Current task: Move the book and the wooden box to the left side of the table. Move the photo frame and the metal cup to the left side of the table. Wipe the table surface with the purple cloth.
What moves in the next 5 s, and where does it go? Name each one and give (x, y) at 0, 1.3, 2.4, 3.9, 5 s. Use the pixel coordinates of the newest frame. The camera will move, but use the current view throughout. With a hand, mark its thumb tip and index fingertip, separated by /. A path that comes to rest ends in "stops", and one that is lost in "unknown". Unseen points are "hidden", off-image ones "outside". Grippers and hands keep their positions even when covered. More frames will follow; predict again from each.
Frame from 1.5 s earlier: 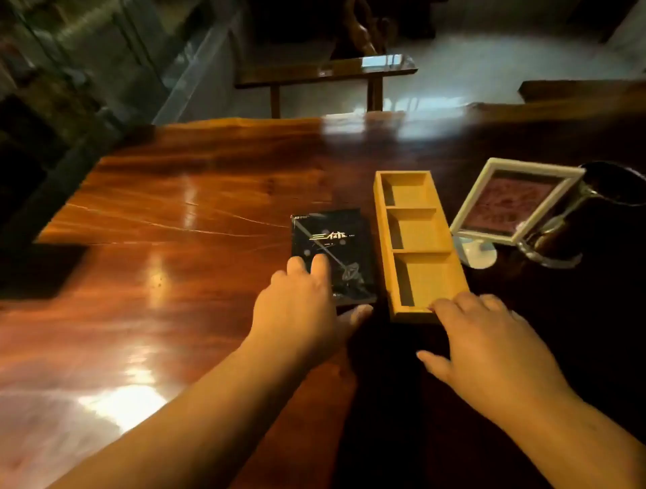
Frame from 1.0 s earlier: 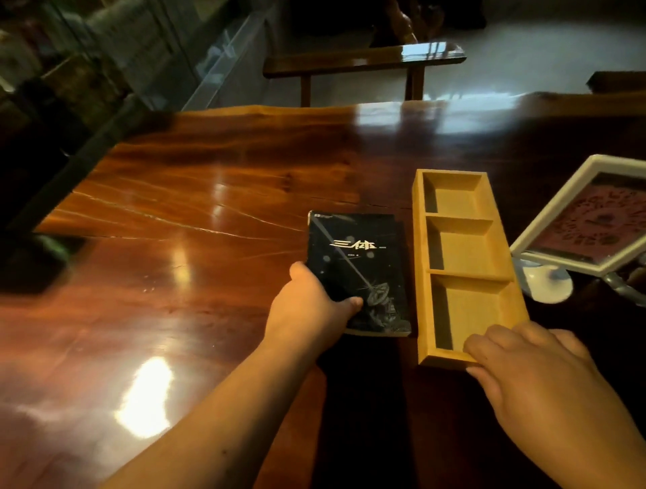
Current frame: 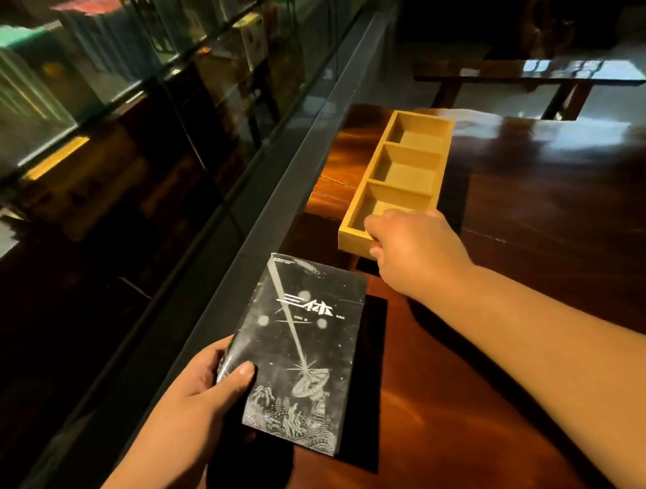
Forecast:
black book: (298, 351) (320, 337) stops
wooden three-compartment box: (401, 179) (347, 197) stops
white photo frame on a stand: outside outside outside (438, 189) (438, 189)
metal cup: outside outside outside (499, 210) (499, 210)
left hand: (250, 371)/(256, 346) outside outside outside/(639, 87) unknown
right hand: (368, 245)/(366, 239) outside outside outside unknown

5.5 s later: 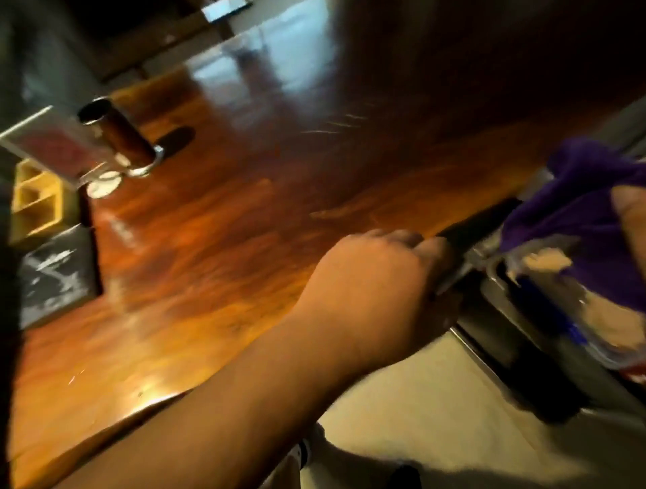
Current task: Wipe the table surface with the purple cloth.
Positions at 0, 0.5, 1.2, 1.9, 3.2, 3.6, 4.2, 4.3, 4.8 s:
purple cloth: hidden hidden (115, 331) (56, 405) (53, 390) (83, 379) (289, 167) (286, 151) (244, 121)

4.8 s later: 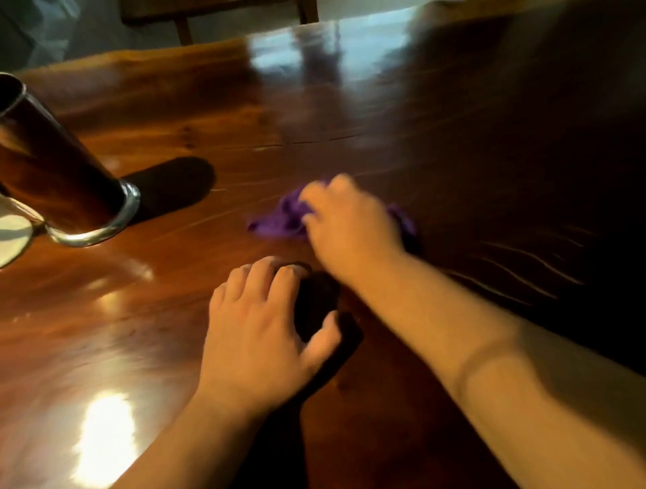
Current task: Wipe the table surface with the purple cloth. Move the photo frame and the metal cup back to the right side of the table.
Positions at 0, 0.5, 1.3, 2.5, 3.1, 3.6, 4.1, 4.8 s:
white photo frame on a stand: outside outside outside outside outside outside outside (168, 112)
metal cup: (55, 166) (55, 166) (55, 166) (55, 166) (55, 166) (55, 166) (55, 166) (330, 96)
purple cloth: (318, 215) (298, 242) (378, 239) (243, 351) outside hidden hidden hidden
left hand: (334, 318)/(299, 285) (303, 320)/(266, 296) (251, 364)/(217, 341) (199, 431)/(184, 369) outside unknown
right hand: (312, 215)/(314, 198) (295, 251)/(294, 233) (385, 224)/(396, 208) (263, 359)/(258, 310) outside unknown

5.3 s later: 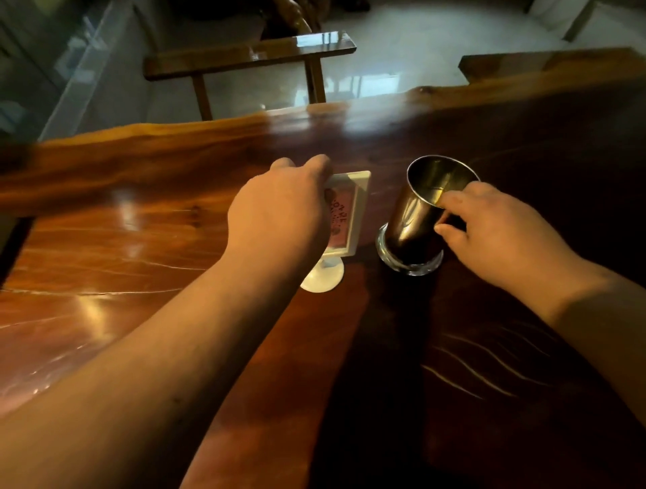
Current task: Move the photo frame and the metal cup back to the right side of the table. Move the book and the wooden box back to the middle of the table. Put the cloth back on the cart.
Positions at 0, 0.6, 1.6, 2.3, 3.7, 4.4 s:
black book: outside outside outside (66, 310) (132, 350) (132, 350)
wooden three-compartment box: outside outside outside (222, 274) (237, 298) (237, 298)
white photo frame on a stand: (336, 217) hidden hidden (323, 222) stops
metal cup: (424, 216) hidden hidden (426, 236) stops
left hand: (325, 189)/(323, 165) outside outside (46, 281)/(37, 283) outside outside
right hand: (441, 226)/(440, 211) (57, 277)/(77, 221) outside (209, 394)/(217, 398) outside outside

